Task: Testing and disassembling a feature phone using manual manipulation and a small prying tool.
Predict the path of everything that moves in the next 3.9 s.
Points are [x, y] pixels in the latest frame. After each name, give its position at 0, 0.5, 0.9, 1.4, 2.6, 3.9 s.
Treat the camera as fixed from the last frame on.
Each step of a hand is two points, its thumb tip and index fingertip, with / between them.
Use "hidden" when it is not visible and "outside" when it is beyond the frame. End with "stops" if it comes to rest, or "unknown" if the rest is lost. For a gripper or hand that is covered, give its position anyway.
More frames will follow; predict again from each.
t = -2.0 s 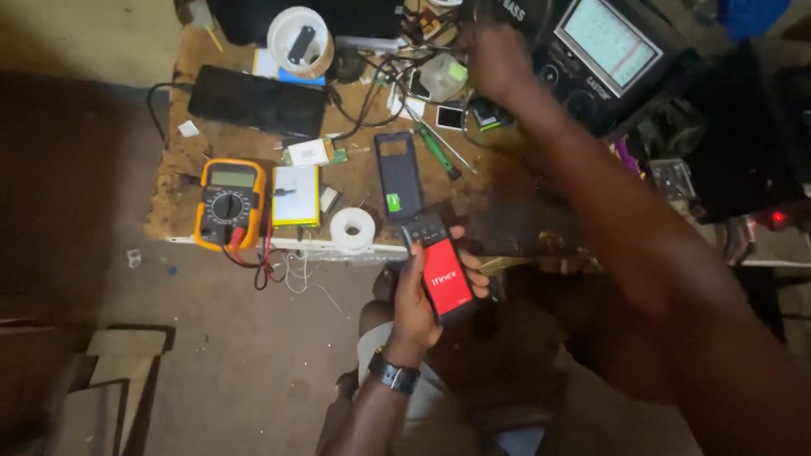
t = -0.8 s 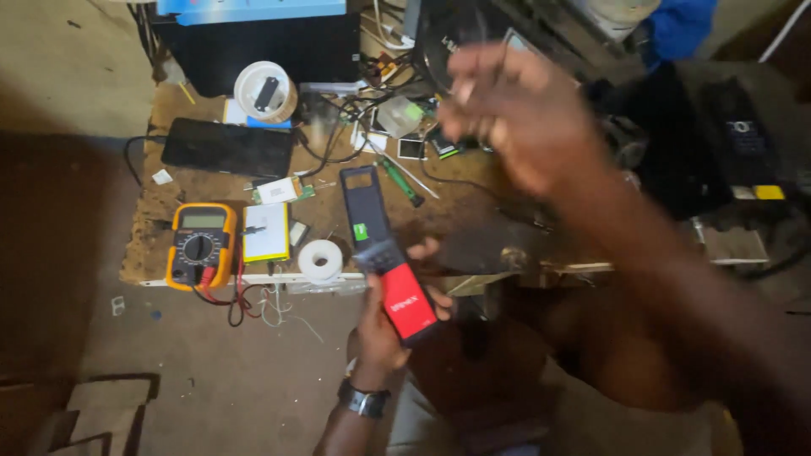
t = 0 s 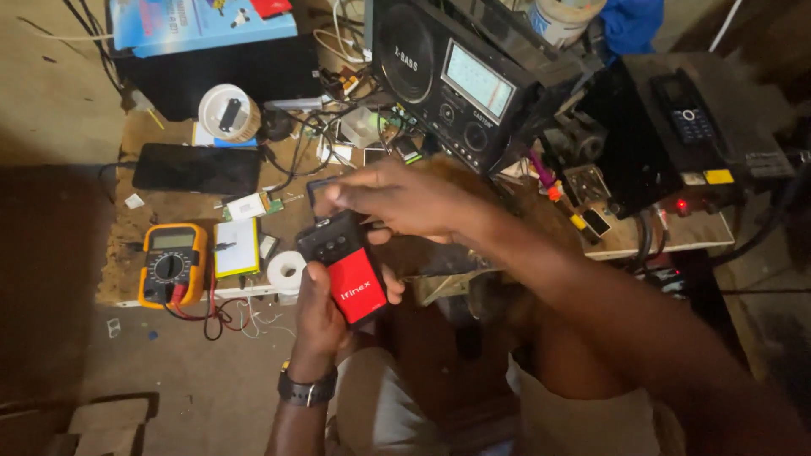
black Ifinex feature phone with red battery: [346, 271] [316, 261] [297, 258] [296, 261] [243, 273] [280, 290]
black charging cable: [367, 224] [345, 178] [347, 253] [351, 261] [332, 266] [344, 337]
left hand: [306, 270]/[381, 241] [259, 269]/[344, 225] [242, 255]/[305, 219] [238, 257]/[300, 223] [179, 301]/[233, 232] [226, 277]/[294, 255]
right hand: [332, 198]/[315, 204] [362, 160]/[347, 166] [355, 252]/[341, 237] [361, 262]/[352, 244] [341, 273]/[337, 254] [327, 322]/[312, 296]

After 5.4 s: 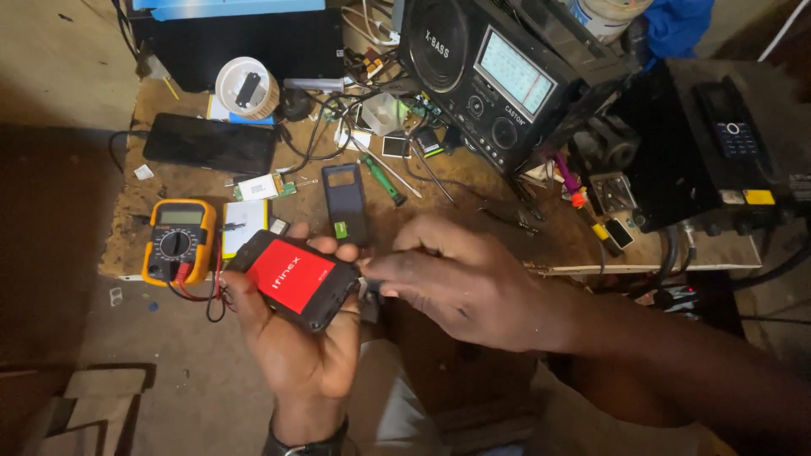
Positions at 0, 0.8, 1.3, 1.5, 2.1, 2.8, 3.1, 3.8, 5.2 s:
black Ifinex feature phone with red battery: [291, 280] [246, 297] [236, 308] [238, 307] [302, 233] [436, 44] [425, 49] [459, 62] [411, 80]
black charging cable: [364, 286] [355, 280] [349, 277] [348, 274] [374, 296] [405, 122] [394, 139] [432, 158] [403, 167]
left hand: [230, 275]/[303, 230] [183, 332]/[235, 243] [182, 347]/[226, 256] [183, 347]/[226, 255] [319, 277]/[296, 223] [465, 350]/[469, 339] [474, 366]/[476, 353] [455, 345]/[455, 340] [451, 345]/[451, 337]
right hand: [389, 290]/[370, 270] [367, 291]/[367, 260] [356, 287]/[351, 260] [357, 284]/[349, 259] [365, 238]/[345, 215] [435, 58]/[431, 55] [429, 63]/[420, 52] [500, 51]/[437, 65] [462, 59]/[392, 68]

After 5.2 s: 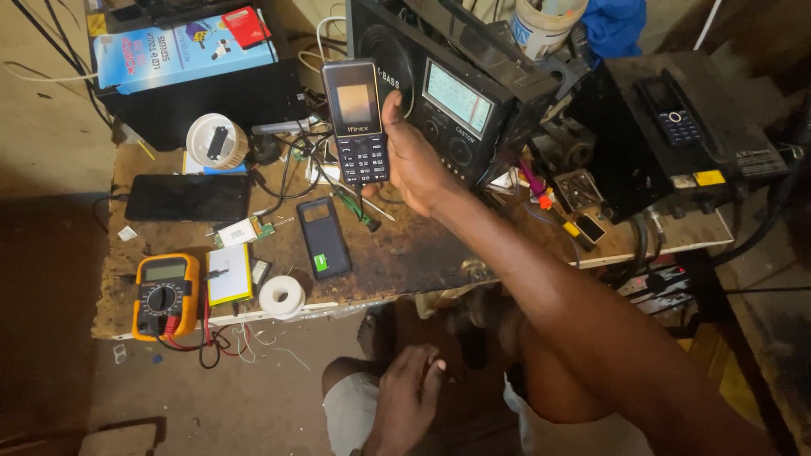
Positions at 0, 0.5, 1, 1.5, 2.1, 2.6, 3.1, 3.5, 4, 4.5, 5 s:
black Ifinex feature phone with red battery: [356, 123] [358, 122] [360, 121] [361, 120] [368, 120] [366, 120] [377, 101] [382, 91] [363, 103] [356, 105] [354, 108]
black charging cable: [361, 203] [364, 202] [366, 202] [367, 201] [371, 200] [367, 200] [368, 191] [369, 183] [373, 191] stops
right hand: [395, 101]/[340, 112] [398, 103]/[339, 117] [402, 101]/[341, 118] [402, 102]/[342, 118] [408, 104]/[347, 117] [395, 108]/[364, 96] [373, 119]/[368, 103] [401, 80]/[357, 98] [382, 96]/[337, 93] stops

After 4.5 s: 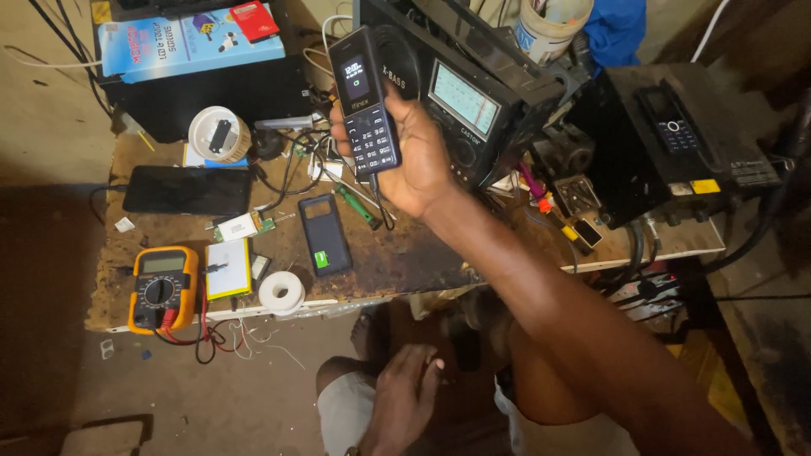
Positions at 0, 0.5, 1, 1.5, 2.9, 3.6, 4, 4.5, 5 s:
black Ifinex feature phone with red battery: [365, 103] [364, 105] [364, 113] [364, 113] [365, 117] stops
right hand: [387, 94]/[349, 85] [387, 93]/[347, 90] [389, 99]/[351, 99] [389, 100]/[350, 99] [385, 102]/[346, 104] [383, 108]/[344, 114] [381, 106]/[344, 108] stops

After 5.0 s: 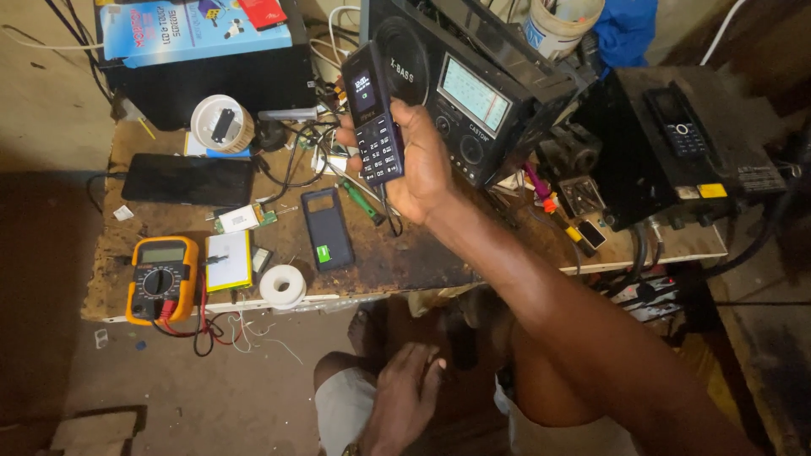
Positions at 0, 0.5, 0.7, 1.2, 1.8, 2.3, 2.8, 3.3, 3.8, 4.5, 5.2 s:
black Ifinex feature phone with red battery: [373, 114] [369, 119] [370, 117] [368, 114] [376, 112] [374, 117] [372, 128] [370, 128] [368, 134] [370, 126] [362, 127]
black charging cable: [387, 201] [383, 206] [383, 204] [384, 201] [387, 200] [384, 204] [377, 208] [378, 215] [382, 219] [375, 215] [366, 217]
right hand: [396, 101]/[356, 100] [385, 106]/[350, 105] [389, 107]/[352, 101] [391, 103]/[355, 103] [403, 98]/[362, 96] [396, 103]/[359, 100] [409, 96]/[349, 113] [406, 100]/[352, 110] [380, 113]/[359, 118] [373, 148]/[362, 107] [372, 160]/[351, 118]

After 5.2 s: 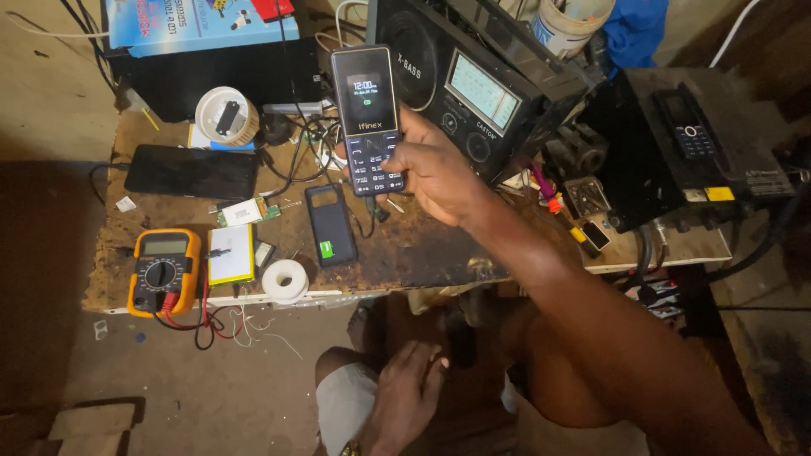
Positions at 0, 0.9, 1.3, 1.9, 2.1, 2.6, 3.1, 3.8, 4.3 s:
right hand: [378, 155]/[358, 112] [372, 152]/[361, 99] [375, 148]/[364, 106] [376, 147]/[383, 103] [375, 148]/[390, 105] [375, 146]/[390, 102] stops

